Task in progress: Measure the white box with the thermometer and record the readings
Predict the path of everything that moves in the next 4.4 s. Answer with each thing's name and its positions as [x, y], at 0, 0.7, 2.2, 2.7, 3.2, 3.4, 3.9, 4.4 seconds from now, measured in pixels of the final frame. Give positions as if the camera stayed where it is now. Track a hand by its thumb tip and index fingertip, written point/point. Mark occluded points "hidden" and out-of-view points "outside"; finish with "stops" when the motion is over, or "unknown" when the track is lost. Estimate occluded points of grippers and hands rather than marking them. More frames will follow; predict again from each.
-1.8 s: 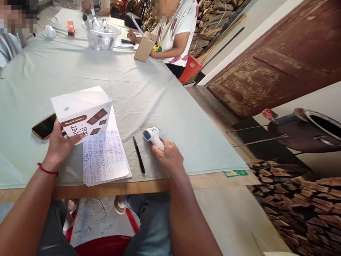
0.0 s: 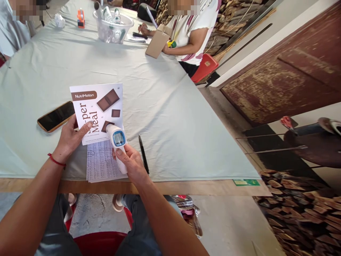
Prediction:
white Super Meal box: [97, 112] [97, 113] hidden [91, 104] stops
white and blue infrared thermometer: [118, 144] [126, 144] [153, 133] [159, 137] [163, 141] stops
black pen: [143, 154] [143, 154] [143, 154] [143, 154] [148, 152] [155, 154] [157, 167] [151, 168]
right hand: [116, 149]/[116, 153] [125, 151]/[120, 150] [149, 142]/[152, 134] [151, 144]/[157, 137] [148, 148]/[142, 140] [149, 149]/[152, 146] [134, 159]/[131, 157] [129, 164]/[127, 165]

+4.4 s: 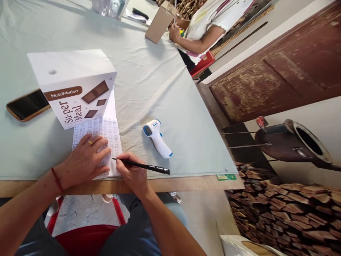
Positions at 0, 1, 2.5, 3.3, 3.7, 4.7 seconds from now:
white Super Meal box: [75, 87] [75, 87] [75, 87] [75, 87] [70, 86] [88, 100]
white and blue infrared thermometer: [157, 137] [157, 137] [157, 137] [157, 137] [152, 130] [111, 136]
black pen: [142, 166] [141, 167] [143, 167] [128, 152] stops
right hand: [119, 160]/[117, 162] [119, 160]/[116, 162] [121, 161]/[118, 162] [140, 142]/[132, 130] [145, 137]/[151, 131] [104, 144]/[103, 144]

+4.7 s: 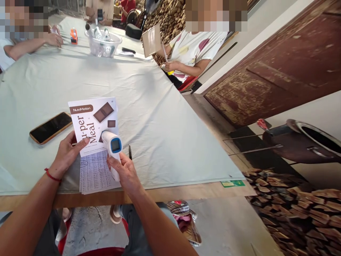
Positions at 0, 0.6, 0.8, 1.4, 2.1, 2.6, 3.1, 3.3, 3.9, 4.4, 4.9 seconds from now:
white Super Meal box: [94, 124] [88, 119] [78, 113] [84, 113] stops
white and blue infrared thermometer: [113, 151] [118, 152] [125, 150] [140, 146] [152, 153] stops
black pen: [131, 155] [131, 155] [131, 155] [131, 155] [141, 160] [151, 175] [144, 175] stops
left hand: [91, 139]/[88, 133] [87, 137]/[79, 129] [82, 134]/[70, 124] [79, 140]/[68, 125] [113, 175]/[114, 163] [116, 178]/[117, 167] stops
right hand: [109, 158]/[108, 158] [112, 160]/[110, 158] [119, 158]/[115, 154] [136, 153]/[139, 145] [140, 160]/[137, 150] [133, 171]/[131, 167] [127, 173]/[125, 174] stops

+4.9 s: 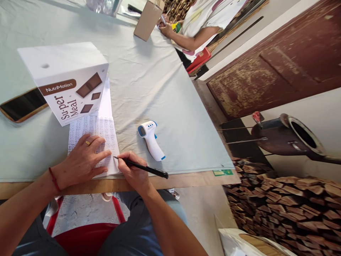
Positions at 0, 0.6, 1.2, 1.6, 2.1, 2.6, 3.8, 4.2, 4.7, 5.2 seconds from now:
white Super Meal box: [66, 82] [66, 82] [66, 82] [66, 82] [66, 82] [66, 82] [66, 82] [66, 82] [66, 87] [71, 96]
white and blue infrared thermometer: [151, 139] [151, 139] [151, 139] [151, 139] [151, 139] [151, 139] [151, 139] [151, 139] [143, 130] [108, 114]
black pen: [141, 166] [142, 167] [143, 166] [141, 166] [141, 167] [142, 167] [145, 167] [134, 150] [131, 131] [131, 131]
left hand: [108, 166]/[109, 154] [107, 165]/[109, 155] [107, 165]/[109, 155] [107, 165]/[109, 155] [107, 165]/[109, 155] [107, 165]/[109, 155] [107, 165]/[109, 154] [84, 136]/[81, 123] [66, 112]/[48, 89] [62, 107]/[58, 101]
right hand: [122, 159]/[118, 161] [122, 159]/[118, 162] [121, 159]/[118, 161] [122, 159]/[118, 161] [121, 160]/[118, 162] [122, 160]/[119, 162] [126, 157]/[124, 161] [133, 142]/[125, 129] [137, 137]/[141, 131] [91, 132]/[88, 127]

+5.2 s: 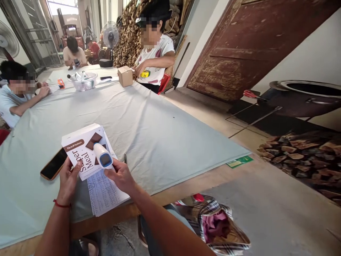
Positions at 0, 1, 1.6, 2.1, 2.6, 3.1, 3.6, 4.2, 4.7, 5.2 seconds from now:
white Super Meal box: [86, 151] [86, 151] [85, 141] [90, 142] stops
white and blue infrared thermometer: [104, 159] [104, 159] [120, 158] [149, 152] [151, 160] stops
black pen: [125, 159] [125, 159] [125, 159] [125, 159] [121, 178] [122, 190] [125, 190] stops
left hand: [83, 160]/[79, 155] [88, 166]/[80, 157] [84, 157]/[71, 148] [94, 169]/[89, 168] [119, 193]/[117, 185] [123, 199]/[121, 191] stops
right hand: [103, 170]/[101, 166] [102, 171]/[102, 169] [117, 163]/[116, 162] [147, 158]/[151, 151] [134, 174]/[127, 166] [138, 181]/[131, 175] [129, 189]/[133, 193] stops

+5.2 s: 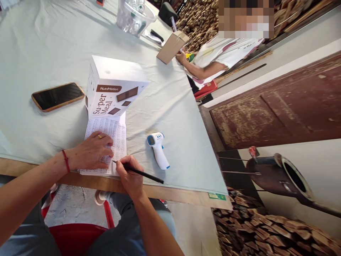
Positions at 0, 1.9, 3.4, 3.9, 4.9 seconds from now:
white Super Meal box: [116, 86] [116, 86] [112, 98] [112, 98] [103, 86]
white and blue infrared thermometer: [158, 149] [158, 149] [125, 131] [128, 131] [154, 137]
black pen: [139, 171] [136, 159] hidden hidden [125, 151]
left hand: [108, 166]/[109, 158] [92, 114]/[84, 110] [100, 115]/[98, 107] [102, 121]/[99, 105] [88, 111]/[79, 95]
right hand: [119, 161]/[121, 167] [136, 151]/[129, 141] [119, 137]/[117, 139] [119, 135]/[117, 140] [146, 144]/[150, 138]

